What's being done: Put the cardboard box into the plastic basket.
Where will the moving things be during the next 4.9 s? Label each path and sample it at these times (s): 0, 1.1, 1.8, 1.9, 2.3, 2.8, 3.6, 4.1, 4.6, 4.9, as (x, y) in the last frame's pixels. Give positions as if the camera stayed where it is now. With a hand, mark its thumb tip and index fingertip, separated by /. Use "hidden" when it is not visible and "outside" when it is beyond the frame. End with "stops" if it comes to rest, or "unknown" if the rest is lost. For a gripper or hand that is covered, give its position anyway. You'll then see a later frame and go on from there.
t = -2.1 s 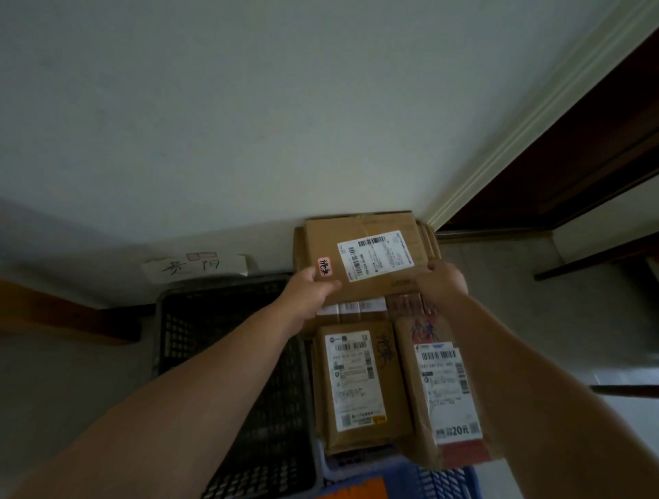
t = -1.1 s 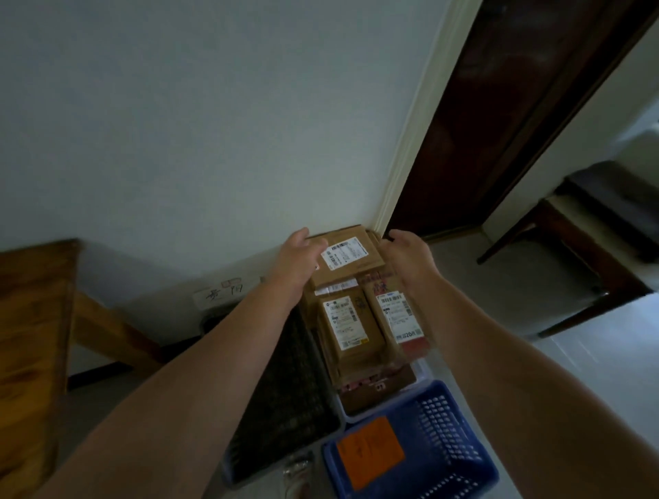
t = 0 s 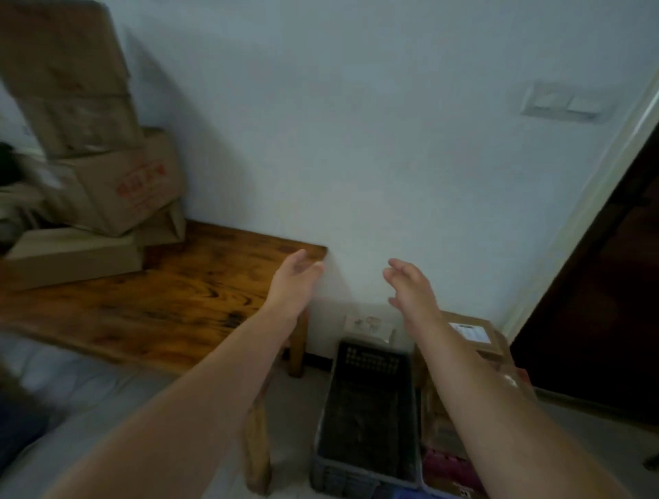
cardboard box with handwritten 6840: (62, 49) (62, 49) (61, 48) (61, 47) (39, 34) outside (43, 118) (70, 144) (91, 161) (93, 177)
left hand: (320, 262)/(305, 248) outside (7, 49)/(4, 46) (7, 50)/(3, 45) outside outside outside/(12, 104) (8, 156)/(29, 156) (11, 201)/(48, 186) (37, 185)/(56, 187)
right hand: (385, 267)/(387, 259) (72, 124)/(97, 118) (88, 57)/(132, 58) (84, 63)/(117, 62) (69, 63)/(84, 50) (29, 86)/(22, 66) (87, 175)/(80, 162) (96, 172)/(111, 185) (81, 229)/(123, 214) (86, 249)/(122, 230)

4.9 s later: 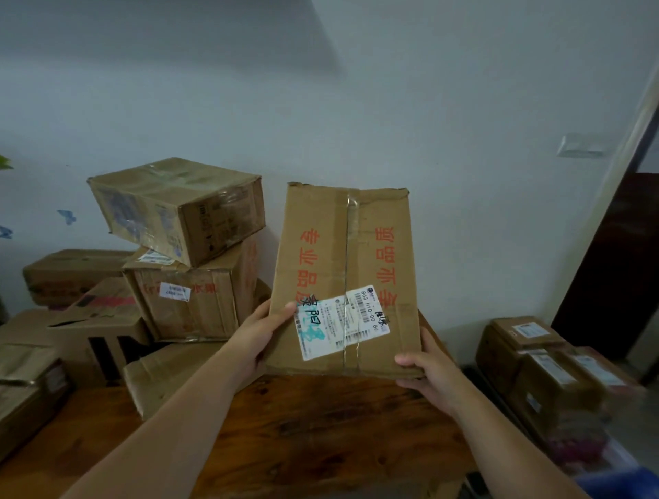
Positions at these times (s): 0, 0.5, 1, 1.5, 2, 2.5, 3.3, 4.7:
cardboard box with handwritten 6840: (345, 280) (486, 327) (590, 345) (594, 332) (537, 336) (501, 353) (474, 379) (467, 390)
left hand: (295, 304)/(289, 300) (439, 349)/(423, 340) (537, 363)/(519, 352) (563, 349)/(542, 338) (511, 333)/(497, 331) (465, 340)/(456, 334) (445, 350)/(448, 353) (446, 360)/(442, 362)
right hand: (388, 361)/(395, 328) (535, 383)/(538, 380) (644, 403)/(647, 385) (644, 372)/(639, 360) (565, 352)/(565, 345) (528, 353)/(528, 364) (492, 393)/(488, 401) (479, 410)/(478, 408)

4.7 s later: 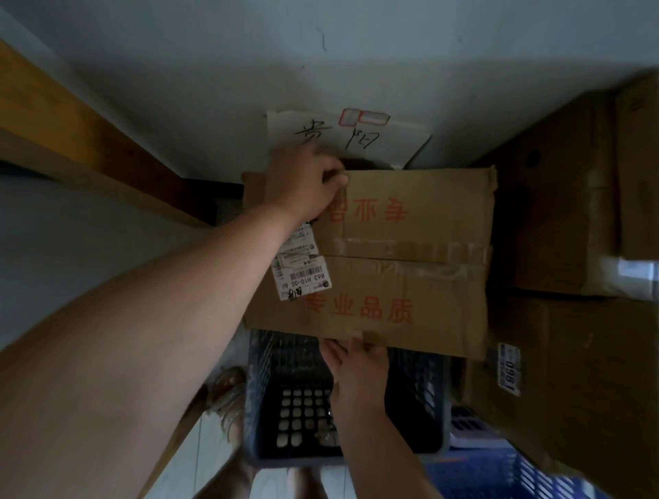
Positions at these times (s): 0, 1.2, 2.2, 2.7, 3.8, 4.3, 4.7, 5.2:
cardboard box with handwritten 6840: (369, 257) (359, 250) (350, 255) (355, 275) stops
left hand: (348, 171)/(343, 166) (318, 259)/(292, 214) (335, 292)/(320, 243) outside/(321, 378) unknown
right hand: (353, 330)/(358, 317) (390, 319)/(383, 320) (391, 295)/(390, 297) outside/(579, 422) unknown

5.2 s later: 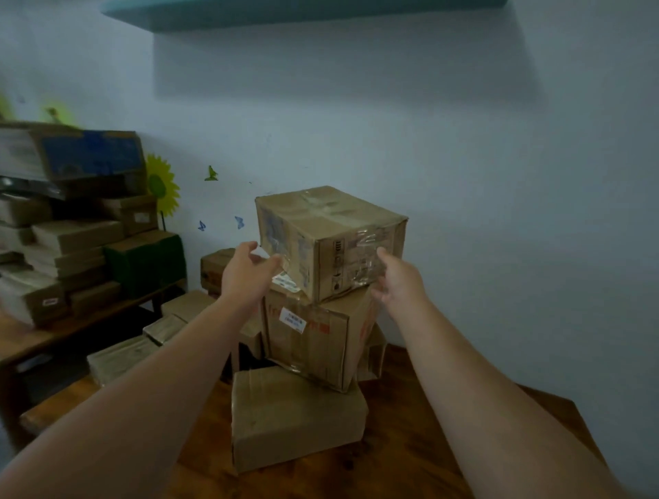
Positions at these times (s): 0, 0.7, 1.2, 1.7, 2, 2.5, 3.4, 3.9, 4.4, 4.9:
taped cardboard box with blue markings: (329, 241) (321, 241) (330, 229) (348, 195) (362, 212) (432, 242) outside outside outside outside
left hand: (280, 252)/(254, 240) (263, 204)/(254, 214) (275, 222)/(271, 207) (282, 196)/(286, 180) (295, 181)/(302, 178) (352, 190)/(363, 175) outside outside outside outside
right hand: (376, 248)/(378, 255) (341, 238)/(371, 248) (333, 258)/(375, 234) (385, 231)/(400, 212) (426, 210)/(419, 217) (514, 264)/(544, 234) outside outside outside outside

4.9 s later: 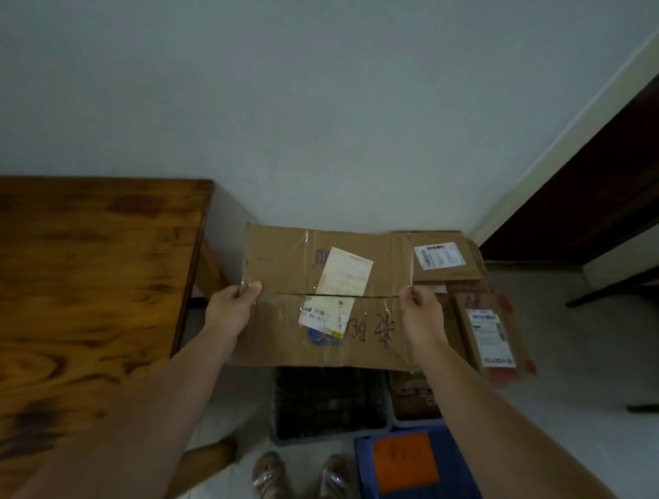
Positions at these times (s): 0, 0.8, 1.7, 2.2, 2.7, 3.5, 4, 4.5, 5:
taped cardboard box with blue markings: (326, 296) (322, 365) (330, 386) (327, 392) stops
left hand: (254, 278)/(252, 288) (278, 360)/(279, 366) (296, 386)/(289, 379) (306, 390)/(300, 388) (324, 357)/(305, 344) (221, 406)/(185, 339) outside unknown
right hand: (406, 285)/(401, 292) (375, 356)/(375, 352) (371, 383)/(370, 382) (362, 390)/(362, 389) (364, 360)/(366, 357) (326, 387)/(334, 344) outside unknown

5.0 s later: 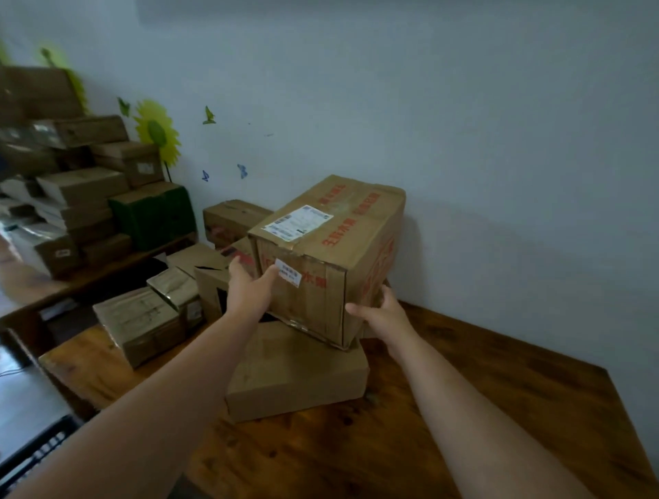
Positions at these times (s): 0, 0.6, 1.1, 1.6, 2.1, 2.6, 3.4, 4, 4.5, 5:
large cardboard fruit box with red lettering: (329, 257) (347, 263) (402, 247) (520, 312) outside outside outside outside outside outside
left hand: (273, 263)/(235, 253) (278, 256)/(274, 249) (265, 215)/(286, 227) (372, 283)/(392, 297) outside outside outside outside outside outside
right hand: (343, 301)/(377, 282) (319, 305)/(370, 279) (331, 299)/(388, 283) (586, 432)/(541, 401) outside outside outside outside outside outside

